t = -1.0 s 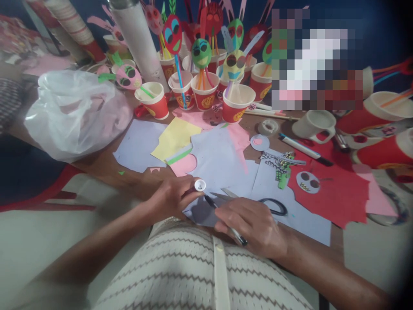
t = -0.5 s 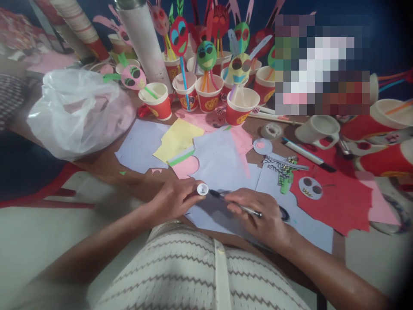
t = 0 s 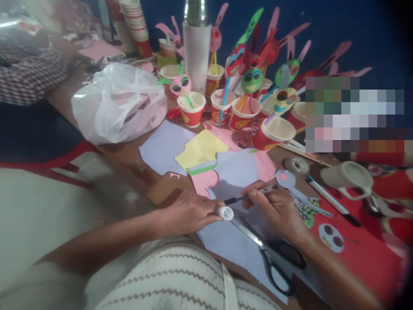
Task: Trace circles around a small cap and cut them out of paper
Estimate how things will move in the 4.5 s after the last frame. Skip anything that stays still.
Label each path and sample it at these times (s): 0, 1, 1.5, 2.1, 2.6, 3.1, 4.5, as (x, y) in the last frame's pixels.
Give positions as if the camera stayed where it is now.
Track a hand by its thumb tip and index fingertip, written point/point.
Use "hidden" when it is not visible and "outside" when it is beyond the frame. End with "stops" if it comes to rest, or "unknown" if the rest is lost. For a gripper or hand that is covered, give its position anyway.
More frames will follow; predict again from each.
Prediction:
white glue stick: (225, 213) (227, 214) (226, 214) (203, 165) (211, 178) (213, 191) (222, 195)
black and silver pen: (250, 195) (207, 184) (211, 177) (309, 217) (319, 233) (315, 236) (258, 261)
left hand: (220, 214)/(220, 210) (220, 219)/(222, 207) (219, 217)/(221, 208) (206, 177)/(206, 178) (213, 188)/(212, 188) (213, 196)/(213, 196) (218, 204)/(210, 202)
right hand: (249, 189)/(245, 209) (201, 184)/(218, 195) (205, 173)/(218, 187) (311, 220)/(300, 212) (314, 229)/(309, 223) (311, 231)/(302, 228) (257, 262)/(244, 259)

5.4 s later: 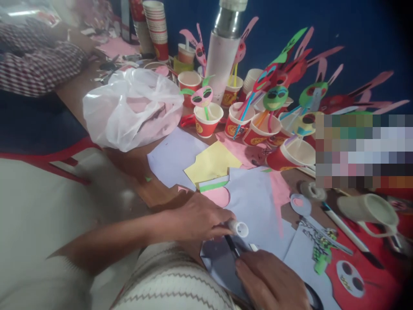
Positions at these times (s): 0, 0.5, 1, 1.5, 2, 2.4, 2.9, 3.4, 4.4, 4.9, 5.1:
black and silver pen: (235, 252) (256, 265) (279, 279) (286, 247) (278, 230) (263, 205) (228, 189) (221, 188) (270, 212) (278, 252) (275, 267)

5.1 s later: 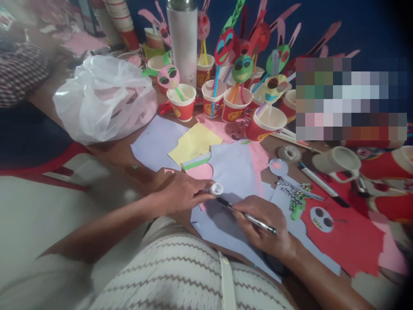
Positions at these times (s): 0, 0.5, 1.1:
black and silver pen: (247, 215) (236, 230) (238, 228)
left hand: (214, 196)/(212, 192) (213, 195)/(207, 194) (212, 194)/(203, 197)
right hand: (237, 215)/(231, 211) (232, 224)/(226, 225) (237, 227)/(229, 226)

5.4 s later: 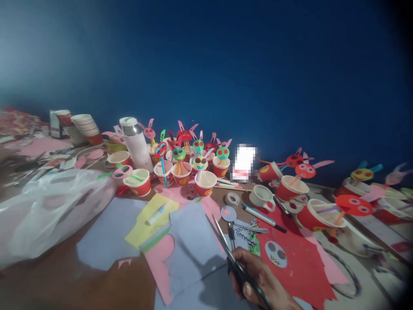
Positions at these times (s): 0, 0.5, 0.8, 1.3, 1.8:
black-handled scissors: (234, 261) (233, 263) (234, 261) (233, 251) (228, 259)
large lavender paper sheet: (197, 257) (197, 257) (197, 257) (197, 257) (199, 269)
right hand: (246, 292)/(231, 271) (242, 290)/(230, 267) (236, 279)/(229, 255) (232, 264)/(229, 248) (228, 271)/(225, 254)

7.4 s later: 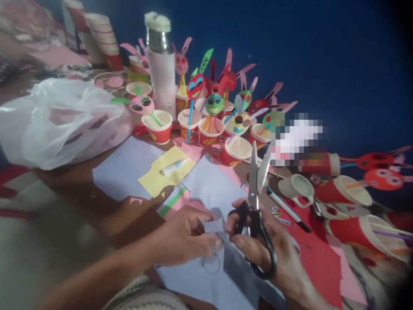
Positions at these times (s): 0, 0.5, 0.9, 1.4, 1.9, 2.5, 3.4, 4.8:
black-handled scissors: (254, 207) (285, 197) (278, 201) (235, 231) (234, 234) stops
small lavender paper piece with traced circles: (212, 248) (251, 231) (236, 215) (220, 202) (221, 211) (220, 213) (217, 214) (215, 218)
left hand: (226, 243)/(215, 249) (269, 236)/(250, 236) (245, 213)/(243, 216) (223, 199)/(219, 206) (224, 209)/(223, 215) (225, 211)/(228, 215) (224, 209)/(220, 217) (222, 209)/(217, 215)
right hand: (234, 239)/(237, 210) (255, 216)/(261, 194) (263, 215)/(260, 199) (237, 242)/(223, 234) (235, 268)/(223, 234) (233, 268)/(221, 240) (236, 270)/(224, 246) (236, 273)/(231, 252)

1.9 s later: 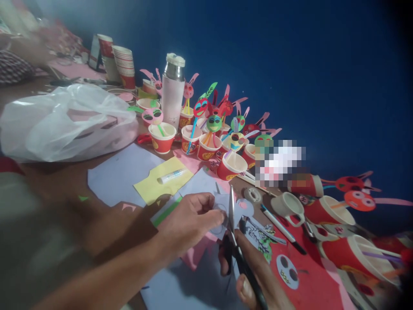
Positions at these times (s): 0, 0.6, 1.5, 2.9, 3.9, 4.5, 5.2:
small lavender paper piece with traced circles: (219, 216) (219, 218) (216, 219) (214, 223) (213, 224) (215, 217) (213, 221)
left hand: (222, 214)/(222, 221) (224, 215)/(227, 220) (223, 214)/(219, 223) (221, 214)/(215, 221) (220, 215)/(211, 221) (223, 210)/(217, 219) (221, 216)/(214, 221)
right hand: (235, 276)/(220, 244) (233, 275)/(218, 252) (236, 277)/(221, 258) (237, 280)/(229, 265) (237, 282)/(228, 262) (239, 277)/(224, 257) (236, 283)/(226, 258)

